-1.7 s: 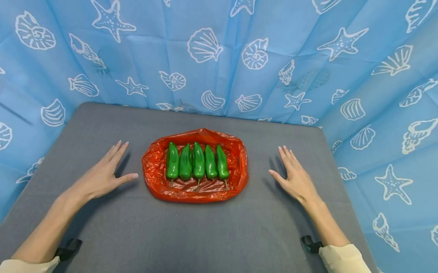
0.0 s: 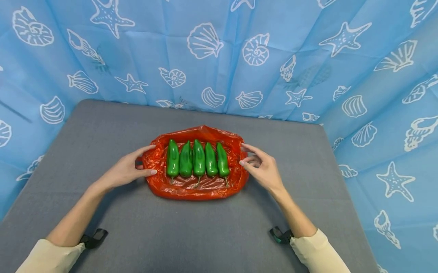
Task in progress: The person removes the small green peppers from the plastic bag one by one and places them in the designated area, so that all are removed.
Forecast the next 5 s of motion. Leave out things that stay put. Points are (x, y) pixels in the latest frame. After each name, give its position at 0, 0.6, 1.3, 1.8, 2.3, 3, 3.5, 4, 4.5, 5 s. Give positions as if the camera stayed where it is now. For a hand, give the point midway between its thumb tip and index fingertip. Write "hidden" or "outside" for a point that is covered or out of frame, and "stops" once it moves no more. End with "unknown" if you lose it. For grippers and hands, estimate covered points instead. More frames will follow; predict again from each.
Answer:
small green pepper: (222, 160) (222, 160) (222, 160) (222, 159) (222, 159) (221, 156) (222, 150) (228, 142) (240, 137) (252, 135)
right hand: (246, 154) (234, 157) (226, 161) (223, 162) (225, 161) (227, 159) (230, 154) (236, 146) (248, 141) (259, 139)

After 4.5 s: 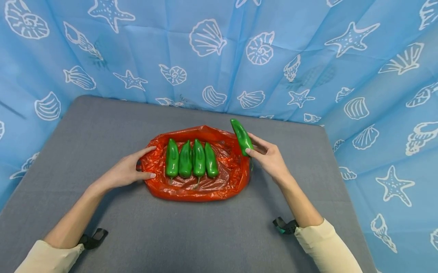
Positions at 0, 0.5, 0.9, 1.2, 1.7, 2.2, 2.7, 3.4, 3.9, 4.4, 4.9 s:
small green pepper: (242, 138) (254, 136) (258, 132) (260, 131) (261, 130) (261, 131) (262, 130) stops
right hand: (250, 142) (261, 140) (265, 136) (266, 134) (267, 133) (266, 133) (268, 133) (272, 134) (276, 134) (276, 132) (268, 134)

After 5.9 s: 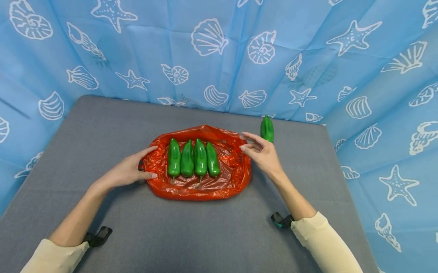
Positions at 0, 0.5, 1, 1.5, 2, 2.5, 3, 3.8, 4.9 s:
small green pepper: (213, 160) (213, 160) (213, 160) (213, 160) (213, 160) (212, 159) (213, 159) (217, 156) (223, 152)
right hand: (246, 141) (237, 146) (226, 150) (220, 154) (217, 158) (213, 160) (213, 161) (219, 157) (223, 152)

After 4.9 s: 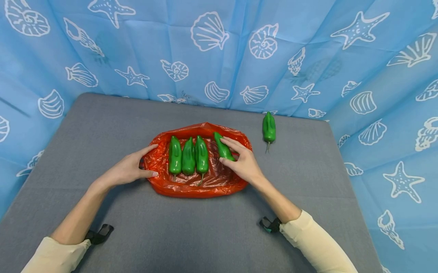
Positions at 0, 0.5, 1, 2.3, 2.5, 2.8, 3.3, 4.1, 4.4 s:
small green pepper: (224, 149) (229, 148) (235, 145) (253, 141) (257, 141) (264, 141) (275, 139) (282, 135) (285, 134)
right hand: (224, 150) (231, 147) (236, 145) (258, 141) (261, 142) (268, 140) (278, 136) (287, 132) (289, 132)

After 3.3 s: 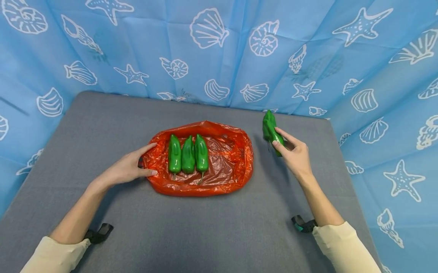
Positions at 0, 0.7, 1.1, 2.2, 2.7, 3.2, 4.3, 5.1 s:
small green pepper: (276, 138) (283, 133) (285, 132) (281, 127) (278, 128) stops
right hand: (279, 134) (287, 131) (289, 130) (285, 125) (284, 128) (281, 128) (282, 127) (273, 125)

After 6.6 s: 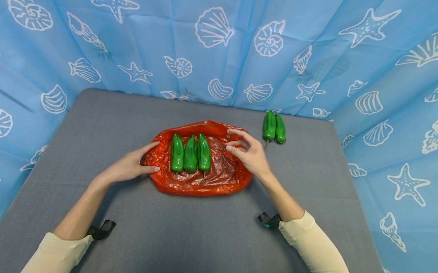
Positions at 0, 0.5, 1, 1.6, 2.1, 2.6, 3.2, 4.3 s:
small green pepper: (204, 153) (204, 153) (204, 153) (204, 153) (204, 153) (204, 153) (206, 152) (216, 145)
right hand: (233, 139) (222, 145) (215, 149) (209, 154) (206, 158) (206, 158) (209, 158) (219, 153)

